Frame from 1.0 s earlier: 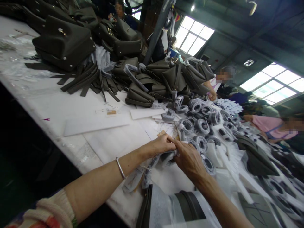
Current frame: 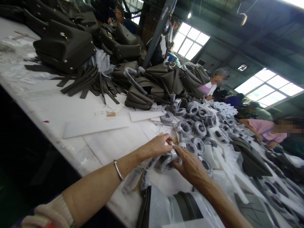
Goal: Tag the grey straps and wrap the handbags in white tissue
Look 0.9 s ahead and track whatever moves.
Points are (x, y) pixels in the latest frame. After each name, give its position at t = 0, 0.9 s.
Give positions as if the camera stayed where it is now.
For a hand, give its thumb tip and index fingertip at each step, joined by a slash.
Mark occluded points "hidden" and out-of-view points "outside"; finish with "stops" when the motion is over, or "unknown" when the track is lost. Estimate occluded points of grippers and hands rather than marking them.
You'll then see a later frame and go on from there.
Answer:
left hand: (170, 149)/(173, 142) (165, 154)/(169, 151)
right hand: (174, 161)/(172, 148) (210, 200)/(204, 198)

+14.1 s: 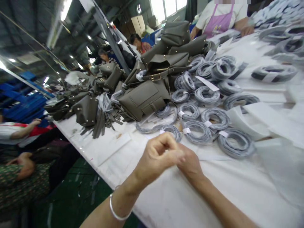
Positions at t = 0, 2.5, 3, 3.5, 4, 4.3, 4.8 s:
olive handbag with gold clasp: (144, 99) outside outside outside outside (164, 221) (155, 213)
left hand: (181, 154)/(172, 160) (132, 210)/(133, 167) (168, 214)/(172, 205) (182, 192)/(187, 189) (180, 198)/(187, 199) (177, 200)/(185, 203) (174, 203)/(184, 201)
right hand: (171, 149)/(171, 153) (251, 200)/(224, 183) outside outside (191, 207)/(190, 208) (189, 208)/(196, 209) (172, 206)/(192, 214)

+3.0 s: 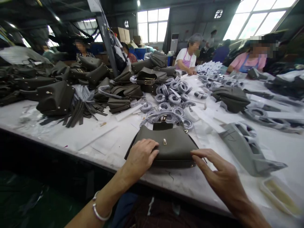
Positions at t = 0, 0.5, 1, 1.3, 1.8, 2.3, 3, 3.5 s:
olive handbag with gold clasp: (165, 145) (170, 142) (162, 140) (158, 143) (151, 145) (152, 146) (153, 147) (155, 147)
left hand: (156, 150)/(158, 145) (162, 143)/(165, 142) (161, 146)/(165, 146) (159, 149)/(164, 149) (158, 150)/(163, 148) (158, 151)/(163, 148) stops
right hand: (196, 158)/(193, 155) (176, 160)/(171, 153) (167, 147)/(166, 149) (166, 149)/(169, 151) (158, 148)/(167, 151) (161, 150)/(166, 152) (164, 150)/(167, 152) (164, 146)/(168, 150)

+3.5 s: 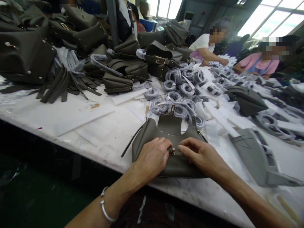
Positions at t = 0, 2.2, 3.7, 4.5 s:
olive handbag with gold clasp: (171, 151) (171, 147) stops
left hand: (166, 150)/(171, 151) (163, 146)/(169, 149) (159, 151)/(165, 142) (160, 154)/(168, 146)
right hand: (177, 147)/(179, 151) (190, 191)/(188, 194) (185, 155)/(176, 144) (193, 157)/(180, 146)

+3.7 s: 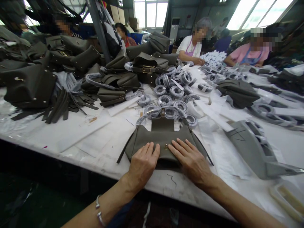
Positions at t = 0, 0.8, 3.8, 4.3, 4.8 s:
coiled grey strap in plastic: (152, 112) (152, 112) (152, 112) (152, 112) (154, 101)
olive handbag with gold clasp: (165, 148) (165, 147) hidden hidden (155, 145)
right hand: (179, 156)/(169, 146) (188, 157)/(173, 147) (153, 114)/(153, 115) (152, 101)/(153, 100) (156, 96)/(158, 95)

